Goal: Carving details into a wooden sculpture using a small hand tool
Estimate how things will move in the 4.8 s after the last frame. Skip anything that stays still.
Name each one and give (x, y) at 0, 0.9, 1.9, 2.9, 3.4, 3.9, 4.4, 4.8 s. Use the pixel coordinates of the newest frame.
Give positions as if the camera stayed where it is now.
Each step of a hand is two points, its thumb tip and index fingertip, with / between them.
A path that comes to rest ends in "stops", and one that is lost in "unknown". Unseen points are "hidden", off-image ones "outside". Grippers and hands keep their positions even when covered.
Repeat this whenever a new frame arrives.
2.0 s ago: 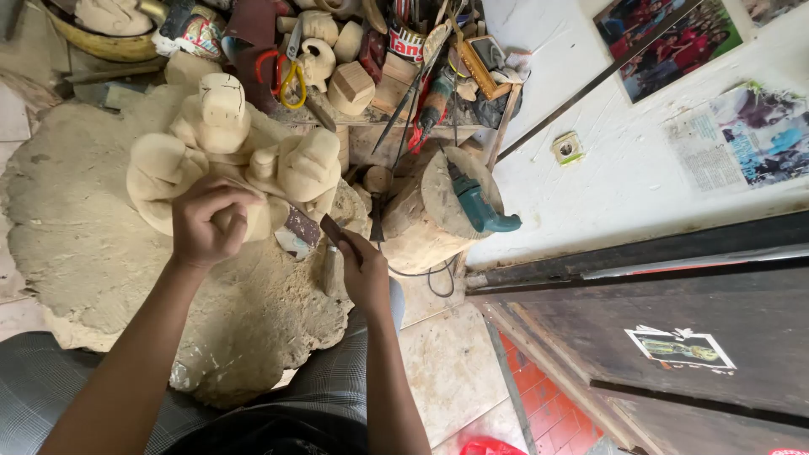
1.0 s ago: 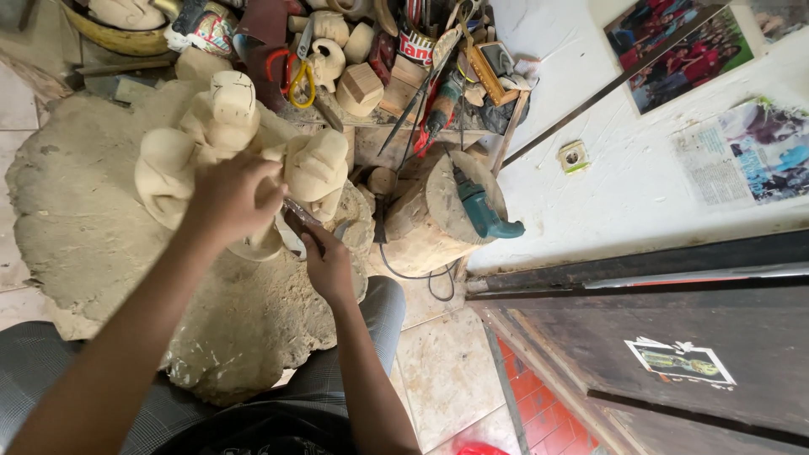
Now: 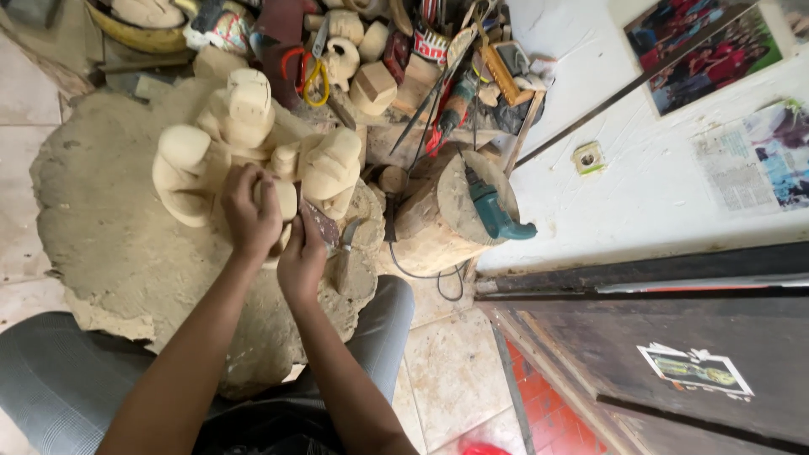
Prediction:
folded brown sandpaper: (307, 215) (306, 210) (303, 193) (287, 173) (296, 187) (302, 185) (301, 188) (307, 198)
right hand: (295, 220)/(297, 201) (305, 213)/(296, 200) (308, 208)/(299, 195) (295, 206)/(283, 172) (299, 232)/(288, 197) (306, 234)/(293, 190) (308, 235)/(288, 190) (318, 233)/(300, 204)

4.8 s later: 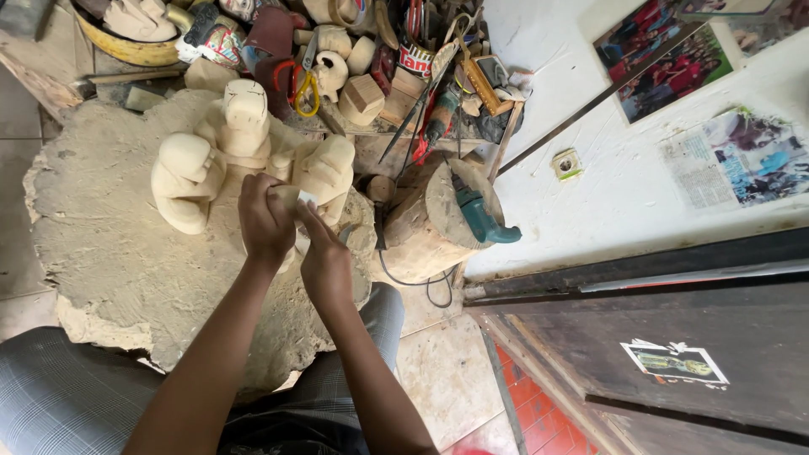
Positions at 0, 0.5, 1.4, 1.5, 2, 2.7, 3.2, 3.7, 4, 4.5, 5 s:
carved wooden figurine: (284, 206) (284, 207) (276, 209) (274, 204) (277, 257) hidden hidden (282, 259) stops
folded brown sandpaper: (307, 200) (326, 239) (295, 219) (290, 209) hidden hidden hidden hidden hidden hidden hidden
left hand: (271, 192)/(281, 190) (297, 196)/(284, 190) (303, 212)/(275, 187) (302, 211)/(275, 187) (289, 212)/(278, 201) (280, 216)/(277, 212) (279, 209)/(275, 208) (288, 211)/(281, 211) (274, 215)/(276, 215) (279, 209)/(275, 210) (282, 208)/(281, 211)
right hand: (318, 234)/(300, 205) (337, 239)/(336, 226) (277, 220)/(282, 186) (279, 208)/(284, 182) (269, 183)/(278, 190) (267, 186)/(270, 174) (268, 184)/(271, 171) (266, 181)/(273, 199) (273, 193)/(275, 174) (270, 182)/(274, 180) (270, 186)/(276, 199)

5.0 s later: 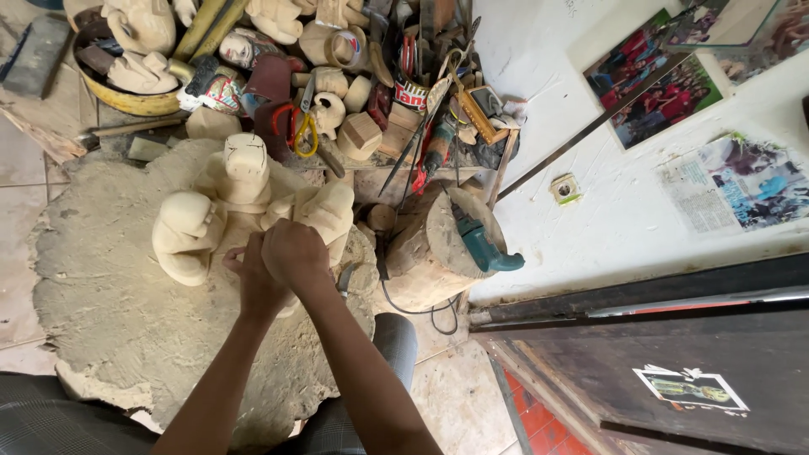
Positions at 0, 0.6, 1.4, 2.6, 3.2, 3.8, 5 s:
carved wooden figurine: (288, 305) (288, 305) (290, 303) (290, 304) (292, 305) hidden (290, 260)
left hand: (285, 254)/(284, 258) (286, 256)/(284, 257) (285, 256)/(283, 252) (290, 253)/(290, 252) (288, 257)/(290, 257) (284, 254)/(285, 257) (306, 280)/(297, 238)
right hand: (272, 234)/(278, 246) (270, 236)/(276, 243) (276, 229)/(283, 241) (272, 231)/(280, 247) (278, 238)/(284, 247) (284, 237)/(288, 233) (351, 242)/(332, 227)

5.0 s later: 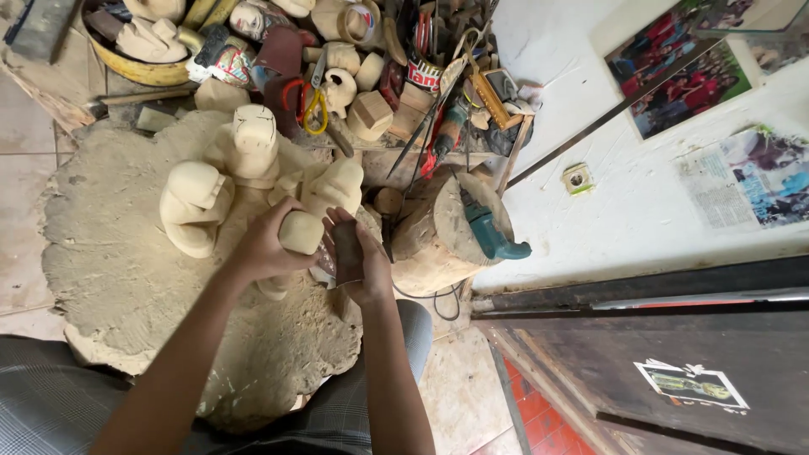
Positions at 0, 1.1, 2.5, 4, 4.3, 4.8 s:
folded brown sandpaper: (346, 252) (342, 271) (293, 200) (302, 192) stops
left hand: (311, 261)/(303, 218) (301, 219)/(289, 183) (282, 218)/(286, 222) stops
right hand: (358, 225)/(339, 209) (348, 242)/(332, 228) (301, 207)/(284, 197) (305, 217)/(291, 196) (295, 201)/(279, 206) (294, 206)/(278, 201)

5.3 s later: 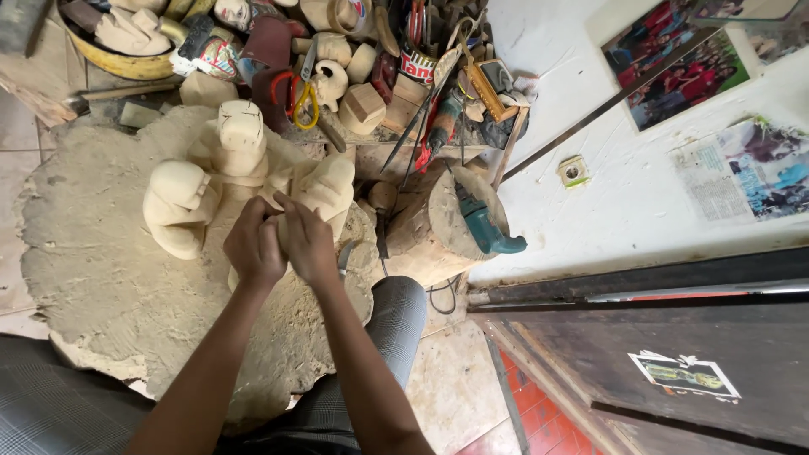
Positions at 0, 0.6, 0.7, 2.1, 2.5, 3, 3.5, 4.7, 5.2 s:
carved wooden figurine: (281, 234) (284, 234) (284, 234) (287, 247) (284, 248) (285, 251) (285, 246) (280, 264) (292, 256)
folded brown sandpaper: (288, 192) (288, 190) (288, 191) (312, 271) (314, 267) (334, 248) (332, 230) (342, 252) (317, 246)
left hand: (274, 219)/(278, 220) (276, 222)/(281, 222) (276, 222)/(281, 221) (268, 219)/(277, 224) (311, 240)/(303, 224) (266, 219)/(271, 198) (298, 265)/(273, 224) (269, 280)/(293, 230) (290, 237)/(286, 214)
right hand: (290, 206)/(271, 200) (293, 217)/(281, 197) (292, 217)/(279, 200) (327, 255)/(326, 232) (329, 250)/(325, 234) (352, 231)/(355, 217) (328, 225)/(316, 208) (346, 244)/(346, 232) (313, 257)/(310, 234)

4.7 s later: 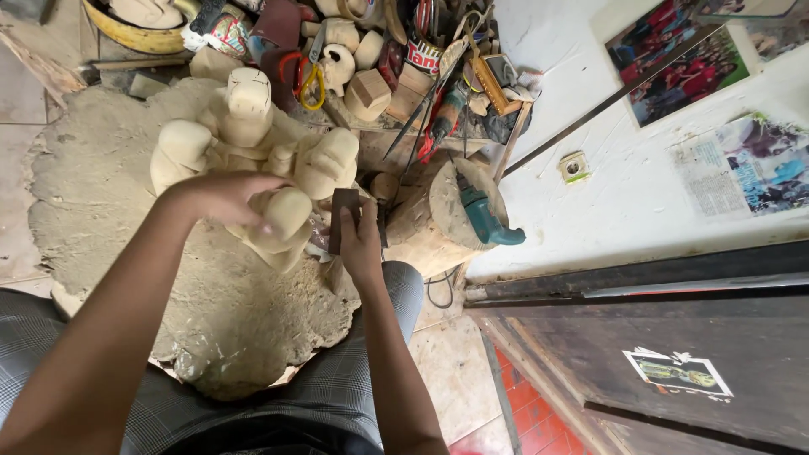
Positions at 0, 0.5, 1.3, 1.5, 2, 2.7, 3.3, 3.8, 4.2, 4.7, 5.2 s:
carved wooden figurine: (282, 225) (294, 217) (296, 209) (296, 205) (294, 206) (296, 208) (295, 203) (282, 208) (289, 208) stops
folded brown sandpaper: (343, 219) (319, 207) (310, 198) (305, 176) (303, 173) (311, 190) (306, 189) (297, 184) (291, 181) (294, 188) (300, 188)
left hand: (271, 239)/(295, 194) (293, 196)/(290, 176) (284, 194)/(290, 196) (285, 190)/(290, 193) (286, 192)/(290, 197) (285, 195)/(288, 196) (289, 191)/(294, 191) (272, 185)/(298, 195) (276, 191)/(301, 188) stops
right hand: (347, 211)/(348, 200) (315, 217)/(312, 196) (313, 221)/(315, 190) (312, 198)/(307, 171) (308, 198)/(303, 169) (319, 223)/(314, 191) (308, 214)/(310, 183) (289, 179)/(283, 169) (297, 203)/(297, 173) (299, 207)/(301, 177) (302, 212)/(304, 180)

